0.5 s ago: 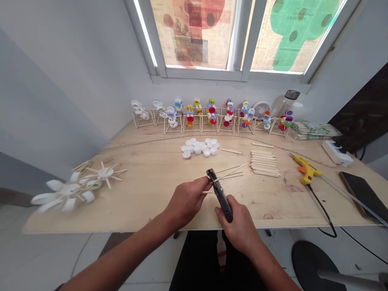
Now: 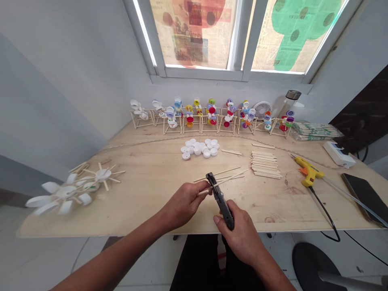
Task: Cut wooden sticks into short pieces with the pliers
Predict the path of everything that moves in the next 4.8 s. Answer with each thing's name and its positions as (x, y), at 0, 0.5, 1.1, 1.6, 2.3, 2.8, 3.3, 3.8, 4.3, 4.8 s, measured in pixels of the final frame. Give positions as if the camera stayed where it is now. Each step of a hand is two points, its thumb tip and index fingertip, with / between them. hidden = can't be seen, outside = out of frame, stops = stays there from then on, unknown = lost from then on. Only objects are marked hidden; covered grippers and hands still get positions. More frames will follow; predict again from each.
black cutting pliers: (221, 200) (219, 200) (219, 200) (226, 197) (265, 204) (265, 204) (264, 204) stops
wooden stick: (223, 182) (221, 179) (220, 181) (202, 190) (234, 201) (231, 197) stops
short wooden measuring stick: (204, 192) (204, 195) (200, 189) (199, 191) (214, 186) (222, 183) (230, 188) (228, 190) (231, 195) (227, 195)
left hand: (210, 190)/(212, 198) (207, 190)/(209, 195) (210, 189)/(211, 200) (206, 188)/(207, 195) (235, 195)/(233, 197) (225, 183)/(228, 183) (231, 192)/(231, 195) (222, 191)/(229, 191) (225, 196)/(235, 194) (212, 197)/(223, 191)
right hand: (218, 218)/(222, 219) (216, 214)/(223, 217) (217, 214)/(223, 217) (221, 212)/(224, 217) (255, 208)/(250, 206) (254, 209)/(250, 207) unknown

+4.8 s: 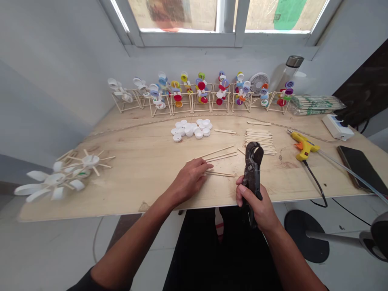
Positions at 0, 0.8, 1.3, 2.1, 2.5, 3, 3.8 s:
black cutting pliers: (252, 179) (252, 179) (252, 179) (252, 179) (252, 179) (252, 179) (263, 180)
wooden stick: (222, 175) (222, 175) (222, 175) (222, 175) (222, 175) (224, 175) (250, 158)
left hand: (204, 176)/(215, 169) (205, 173)/(209, 176) (205, 173)/(209, 175) (203, 172)/(209, 173) (204, 172)/(210, 171) (219, 176)/(219, 179) (253, 159)/(249, 161)
right hand: (241, 185)/(237, 184) (240, 185)/(238, 183) (240, 185)/(237, 183) (241, 185)/(238, 183) (241, 185)/(238, 183) (241, 184)/(238, 182) (251, 185)/(246, 182)

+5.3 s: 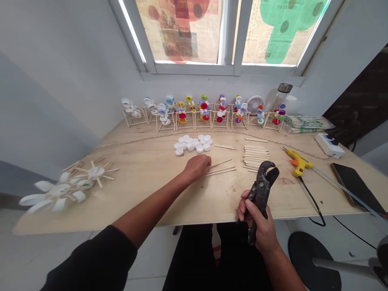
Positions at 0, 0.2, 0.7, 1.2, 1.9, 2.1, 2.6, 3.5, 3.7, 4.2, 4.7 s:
black cutting pliers: (260, 196) (259, 196) (257, 196) (252, 202) (252, 200) (251, 198) (251, 196) (250, 197) (249, 196) (239, 195) (226, 206)
short wooden measuring stick: hidden hidden (180, 165) (176, 190) (183, 187) (180, 185) (184, 182) (186, 183) (186, 183) (190, 188) (199, 194)
long wooden stick: (210, 167) (211, 168) (185, 162) (170, 177) (180, 177) (175, 175) (181, 171) (184, 171) (186, 170) (191, 170) (214, 176)
left hand: (206, 168)/(208, 171) (207, 169)/(209, 170) (188, 171)/(187, 163) (178, 188)/(178, 184) (187, 194)/(190, 194) (188, 193)/(189, 193) (190, 191)/(190, 193) (190, 192)/(190, 194) (189, 192)/(190, 194) (190, 197)/(192, 202) (195, 202)/(192, 209)
right hand: (248, 200)/(243, 197) (246, 201)/(243, 197) (245, 202)/(242, 199) (239, 206)/(237, 202) (238, 208)/(237, 203) (239, 207)/(237, 203) (239, 205)/(235, 201) (238, 206)/(235, 202) (236, 206)/(234, 202) (229, 212)/(230, 207) (223, 222)/(224, 212)

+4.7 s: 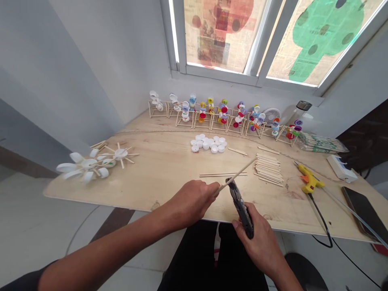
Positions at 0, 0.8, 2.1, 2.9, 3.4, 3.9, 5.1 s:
long wooden stick: (236, 175) (243, 188) (231, 189) stops
left hand: (214, 196)/(211, 203) (209, 197)/(220, 196) (206, 196)/(210, 204) (204, 195)/(209, 202) (208, 194)/(212, 201) stops
right hand: (237, 221)/(237, 213) (237, 222)/(236, 210) (232, 219)/(234, 217) (231, 217)/(236, 223) (232, 215)/(238, 222) (232, 215)/(238, 222) (232, 215)/(235, 220)

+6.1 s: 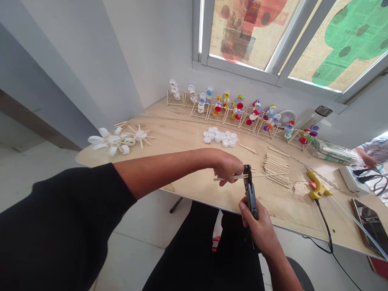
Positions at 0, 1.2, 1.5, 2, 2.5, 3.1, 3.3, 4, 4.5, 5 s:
short wooden measuring stick: (229, 177) (230, 180) (230, 179) (229, 177) (238, 174) hidden hidden hidden hidden hidden
long wooden stick: (244, 177) (245, 177) (244, 177) (245, 177) (248, 174) (252, 172) (252, 172) (255, 174) (257, 178) (254, 175)
left hand: (230, 181)/(231, 187) (232, 184)/(231, 188) (230, 184)/(228, 187) (230, 182)/(230, 186) (231, 178)/(226, 182) (227, 173)/(230, 177) (233, 177)/(238, 175) (243, 177)/(248, 170) (242, 179)/(246, 175) (243, 176)/(244, 172)
right hand: (241, 202)/(241, 209) (242, 204)/(241, 210) (241, 204)/(240, 210) (240, 203)/(242, 210) (239, 199)/(241, 206) (239, 194)/(241, 201) (239, 193)/(242, 201) (242, 196)/(242, 201) (242, 201)/(241, 200) (241, 199)/(240, 198)

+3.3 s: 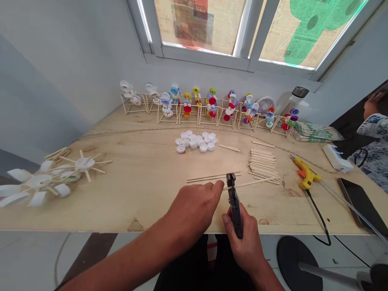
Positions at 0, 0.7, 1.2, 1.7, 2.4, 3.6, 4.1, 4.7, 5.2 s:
black cutting pliers: (235, 205) (235, 208) (234, 213) (232, 211) (227, 219) (224, 216) (224, 221) (221, 227) (223, 220)
long wooden stick: (235, 186) (237, 192) (241, 195) (236, 193) (236, 199) (228, 197) (231, 202) (232, 211) (225, 200)
left hand: (212, 198)/(219, 193) (222, 200)/(228, 188) (222, 203)/(226, 194) (221, 199)/(223, 191) (215, 209)/(213, 211) (213, 206)/(213, 203) (212, 214)/(213, 215) (211, 221)/(209, 232) (207, 210)/(210, 203)
right hand: (224, 216)/(228, 223) (226, 220)/(229, 223) (227, 229)/(227, 224) (225, 226)/(225, 222) (220, 235)/(224, 237) (218, 228)/(226, 235) (220, 237)/(225, 238) (218, 242)/(223, 242) (216, 235)/(224, 241)

